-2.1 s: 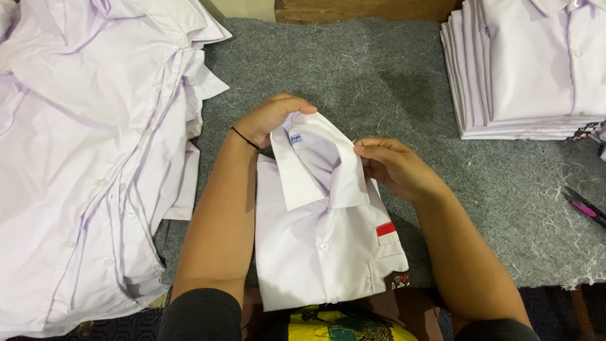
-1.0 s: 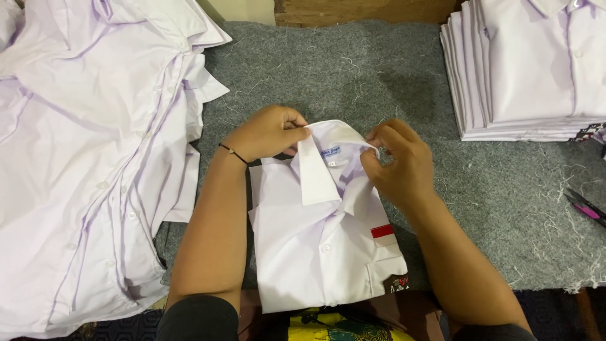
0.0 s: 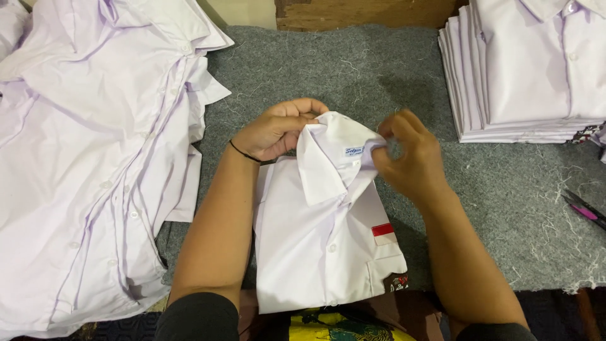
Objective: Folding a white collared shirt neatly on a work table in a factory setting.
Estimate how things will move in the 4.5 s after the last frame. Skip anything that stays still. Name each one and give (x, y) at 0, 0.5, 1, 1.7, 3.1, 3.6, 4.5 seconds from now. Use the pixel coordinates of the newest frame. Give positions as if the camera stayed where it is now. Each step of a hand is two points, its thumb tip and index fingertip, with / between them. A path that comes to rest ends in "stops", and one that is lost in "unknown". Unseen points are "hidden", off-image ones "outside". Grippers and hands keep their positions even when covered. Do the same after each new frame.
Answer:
white collared shirt with red patch: (329, 224) (328, 225) (325, 231) (324, 232) (318, 228) (319, 231) (317, 220)
left hand: (316, 123)/(330, 119) (318, 117)/(324, 115) (304, 157)/(303, 137) (291, 166)/(282, 148) (287, 194)/(283, 159) (285, 192)/(272, 177) (254, 162)/(254, 162)
right hand: (382, 147)/(381, 143) (341, 161)/(339, 140) (346, 148)/(344, 148) (345, 150)/(345, 150) (335, 152)/(343, 133) (340, 156)/(336, 159) (356, 160)/(354, 156)

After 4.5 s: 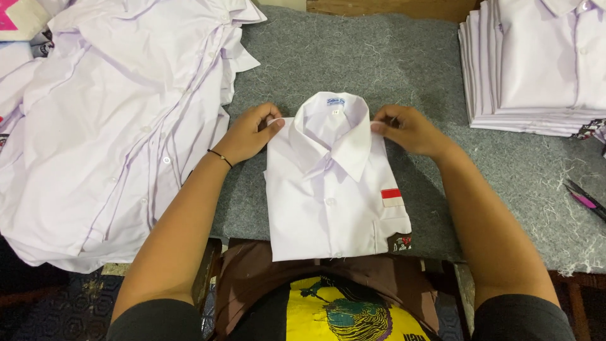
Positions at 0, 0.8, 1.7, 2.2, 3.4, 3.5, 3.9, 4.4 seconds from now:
left hand: (283, 121)/(282, 122) (340, 164)/(342, 150) (329, 148)/(323, 153) (316, 145)/(308, 143) (335, 108)/(322, 106) (337, 115)/(323, 112) (332, 112)/(330, 96) (317, 114)/(307, 125)
right hand: (375, 130)/(373, 127) (371, 121)/(357, 108) (345, 121)/(352, 122) (319, 157)/(326, 154) (347, 113)/(353, 111) (347, 116)/(353, 115) (352, 111)/(352, 103) (351, 98)/(358, 122)

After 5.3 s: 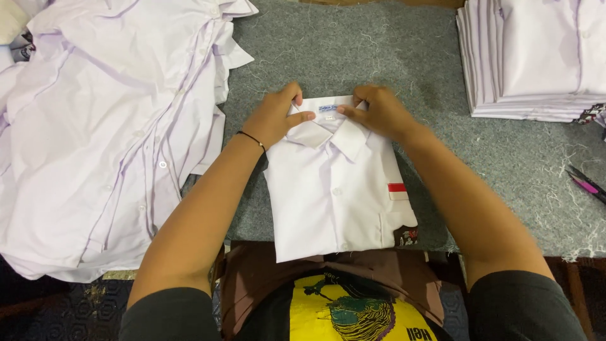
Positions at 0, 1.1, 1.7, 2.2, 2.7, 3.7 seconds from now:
left hand: (313, 117)/(297, 105) (349, 173)/(349, 141) (347, 174)/(343, 155) (347, 173)/(348, 153) (267, 166)/(262, 168) (276, 151)/(264, 128)
right hand: (340, 108)/(358, 110) (348, 127)/(341, 102) (317, 146)/(298, 135) (300, 127)/(292, 114) (376, 135)/(374, 123) (388, 131)/(388, 128)

